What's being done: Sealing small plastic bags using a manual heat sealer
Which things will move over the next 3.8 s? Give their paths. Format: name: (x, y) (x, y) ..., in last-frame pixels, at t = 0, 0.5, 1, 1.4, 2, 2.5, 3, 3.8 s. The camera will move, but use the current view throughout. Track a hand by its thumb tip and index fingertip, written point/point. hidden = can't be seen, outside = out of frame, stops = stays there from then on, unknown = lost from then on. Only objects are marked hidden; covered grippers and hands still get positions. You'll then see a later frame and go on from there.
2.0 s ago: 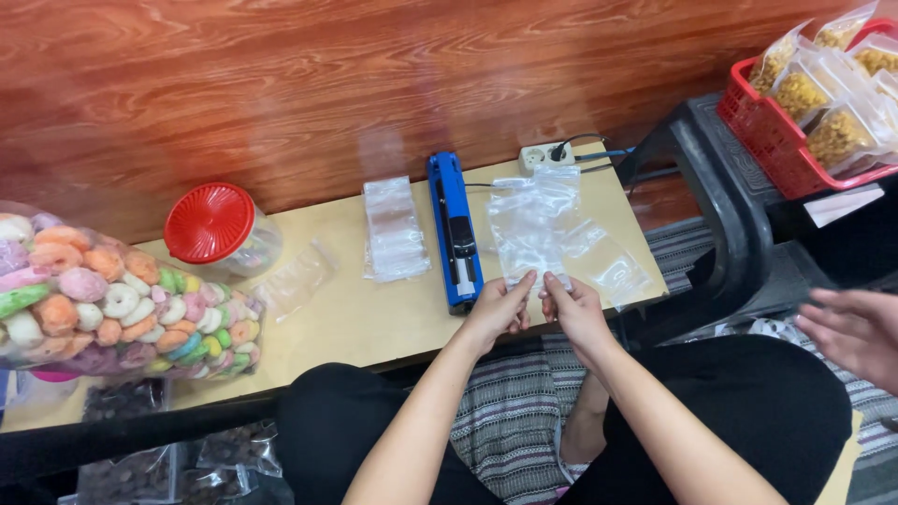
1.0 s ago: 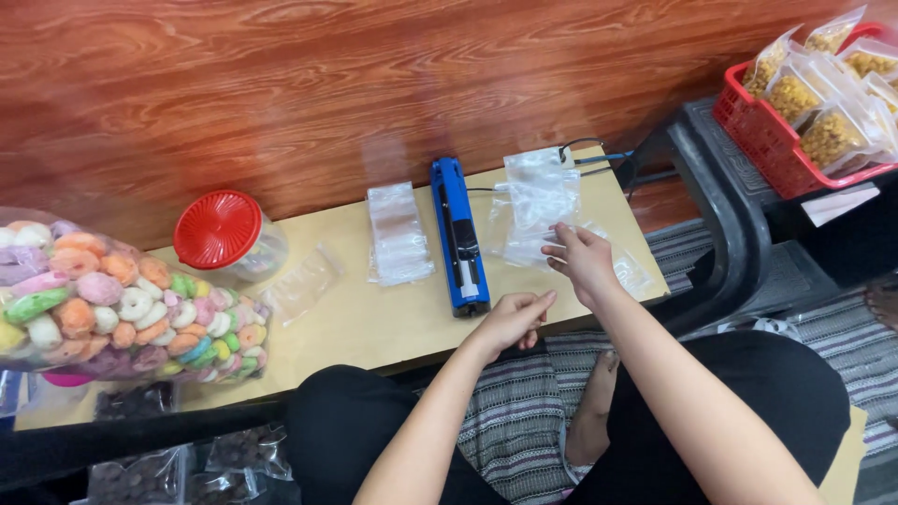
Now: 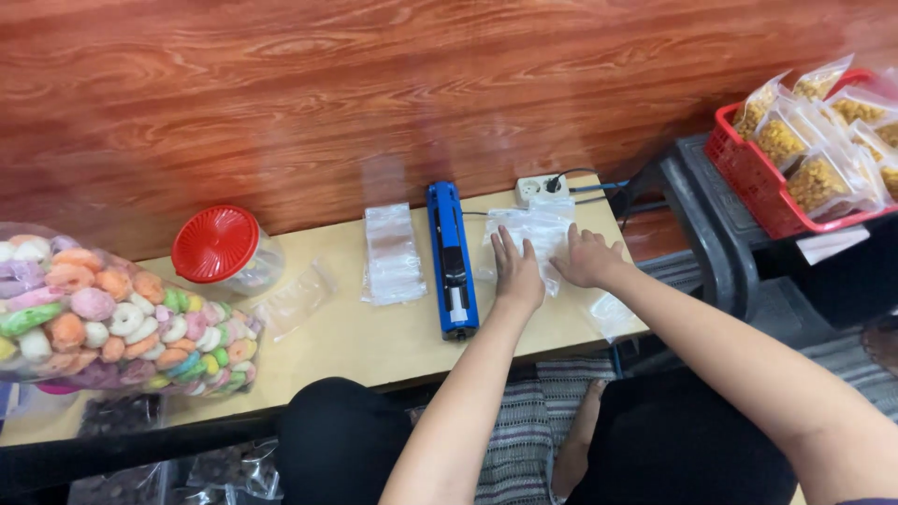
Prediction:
stack of clear plastic bags: (533, 238) (538, 223) (539, 226) (535, 227) (541, 238) (545, 215) (530, 229) (522, 239)
small clear plastic bag: (612, 313) (612, 313) (612, 313) (612, 313) (612, 313) (612, 313) (612, 313) (586, 299)
left hand: (530, 274)/(525, 242) (535, 260)/(509, 228) (543, 258)/(505, 224) (527, 256)/(482, 226) (543, 240)/(495, 236) (553, 232)/(505, 208) (533, 245)/(497, 228) (545, 252)/(534, 215)
right hand: (554, 257)/(574, 228) (550, 243)/(575, 219) (540, 247)/(551, 240) (536, 260)/(549, 240) (538, 253)/(550, 238) (540, 235)/(530, 223) (539, 247)/(531, 235) (581, 267)/(581, 262)

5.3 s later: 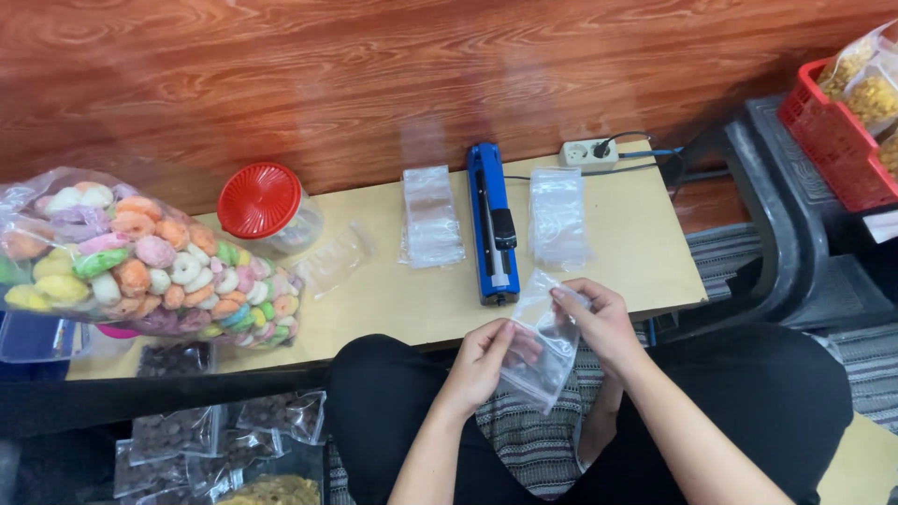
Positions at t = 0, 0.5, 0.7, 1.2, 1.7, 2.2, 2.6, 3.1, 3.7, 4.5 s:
small clear plastic bag: (540, 341) (561, 346) (560, 335) (540, 338) (538, 333) (542, 349) (530, 300) (532, 287) (533, 292) (541, 320)
left hand: (514, 323)/(536, 341) (554, 375)/(533, 370) (546, 356)/(539, 353) (525, 306)/(526, 301) (534, 316)/(532, 312) (521, 305)/(521, 303) (529, 316)/(531, 322) (500, 311)/(496, 303) (507, 311)/(503, 312) (511, 312)/(517, 299)
right hand: (556, 293)/(552, 300) (565, 288)/(581, 316) (589, 271)/(582, 305) (545, 307)/(538, 306) (537, 311)/(533, 313) (539, 310)/(533, 312) (552, 299)/(545, 309) (558, 292)/(551, 282) (560, 287)/(563, 290) (552, 292)/(544, 292)

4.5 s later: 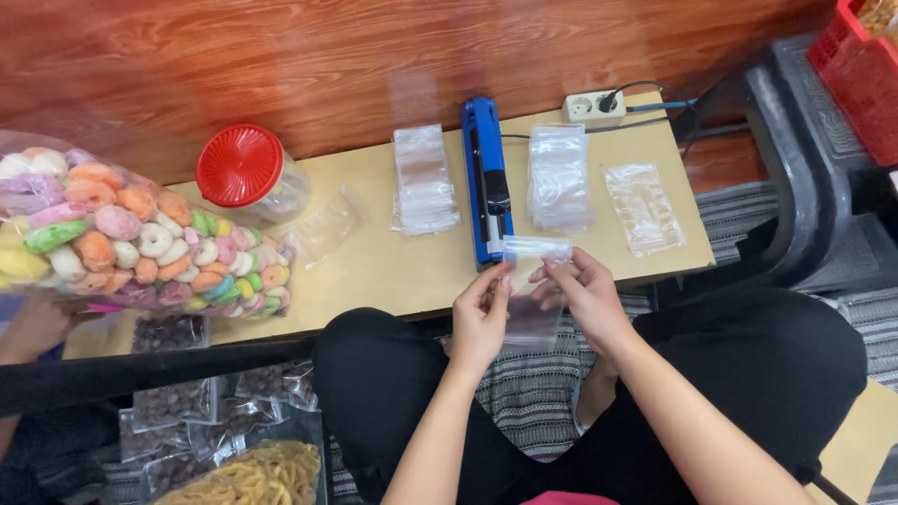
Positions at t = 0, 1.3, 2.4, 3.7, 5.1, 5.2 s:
small clear plastic bag: (535, 290) (518, 221) (520, 200) stops
left hand: (505, 281)/(512, 267) (527, 249)/(539, 266) (459, 224)/(471, 242) (464, 203)/(469, 193) (486, 180)/(494, 170) (490, 181)/(495, 170)
right hand: (549, 260)/(541, 259) (523, 210)/(534, 182) (518, 199)/(521, 181) stops

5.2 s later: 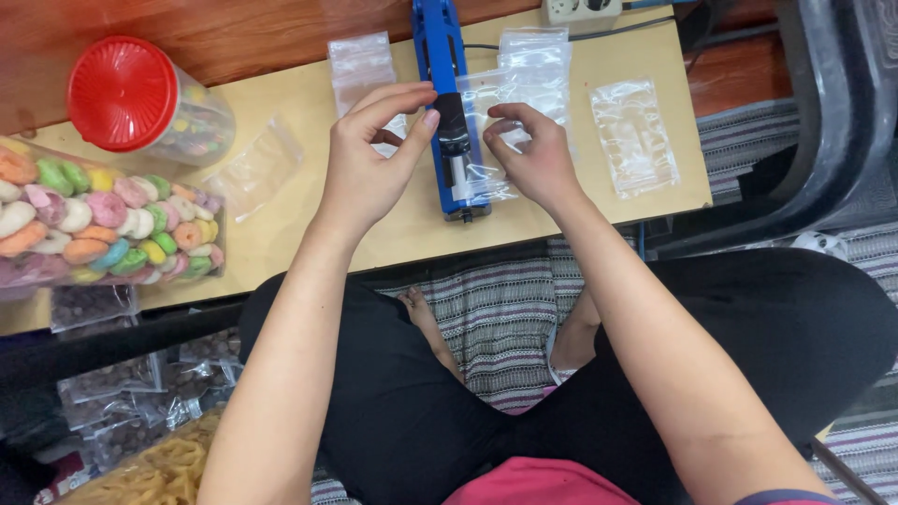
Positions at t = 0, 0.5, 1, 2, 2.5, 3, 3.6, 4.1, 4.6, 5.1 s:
left hand: (433, 115)/(440, 99) (442, 122)/(445, 97) (444, 124)/(449, 101) (444, 129)/(451, 107) (444, 129)/(450, 108) (453, 137)/(452, 111) (455, 138)/(452, 115) (459, 178)/(454, 150) (463, 196)/(460, 149) (466, 194)/(458, 138)

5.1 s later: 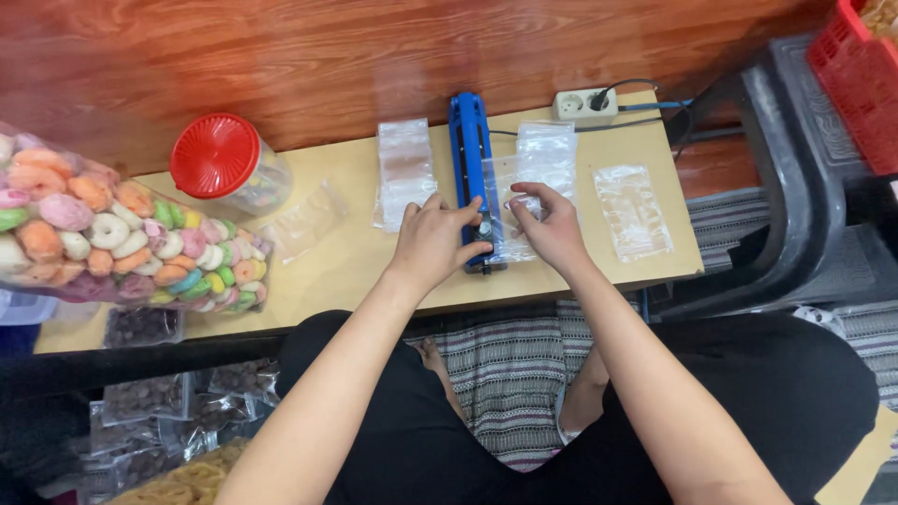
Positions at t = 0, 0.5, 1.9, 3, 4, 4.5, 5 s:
small clear plastic bag: (514, 209) (517, 208) (521, 207) (539, 163) (533, 194) (515, 229) (516, 236)
left hand: (486, 250)/(481, 204) (488, 250)/(482, 203) (477, 159)/(474, 152) (501, 223)/(498, 216) (498, 225)/(493, 212) (473, 203)/(471, 190) (455, 194)/(465, 198)
right hand: (514, 203)/(512, 186) (513, 202)/(511, 187) (508, 211)/(507, 185) (546, 184)/(546, 147) (543, 194)/(543, 154) (526, 216)/(513, 181) (523, 223)/(505, 190)

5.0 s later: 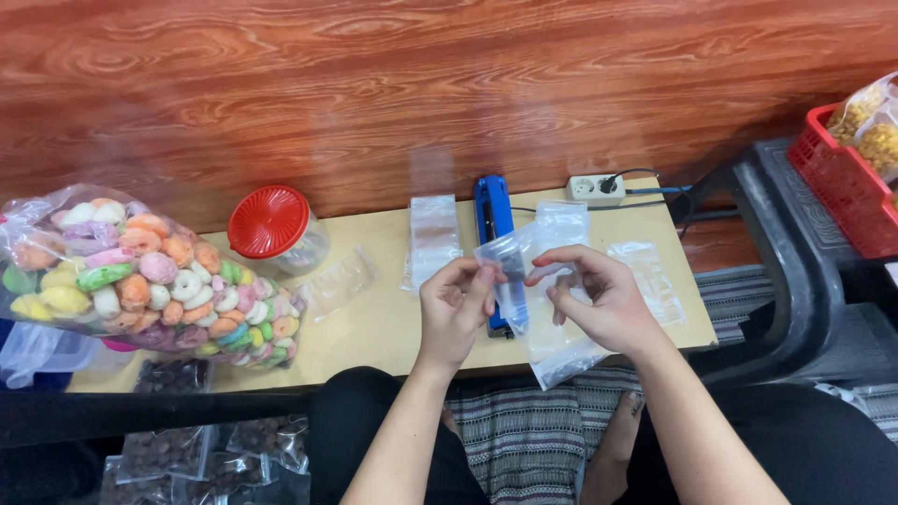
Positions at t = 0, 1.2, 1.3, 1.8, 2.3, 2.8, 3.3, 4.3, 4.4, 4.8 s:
small clear plastic bag: (544, 303) (556, 272) (553, 272) (551, 275) (546, 280) (542, 297) (551, 282) (602, 276) (594, 282) (585, 302)
left hand: (491, 265)/(498, 269) (539, 307)/(526, 339) (538, 305)/(525, 333) (531, 296)/(522, 324) (508, 282)/(510, 278) (487, 264)/(489, 258) (502, 270)/(482, 250) (576, 304)/(580, 264) (568, 301)/(573, 264) (581, 320)/(583, 331)
right hand: (550, 292)/(535, 262) (569, 265)/(565, 232) (568, 266)/(564, 233) (563, 272)/(554, 236) (554, 276)/(545, 241) (548, 292)/(531, 261) (572, 256)/(566, 217) (607, 247)/(637, 210) (606, 249)/(649, 220) (596, 241)/(589, 240)

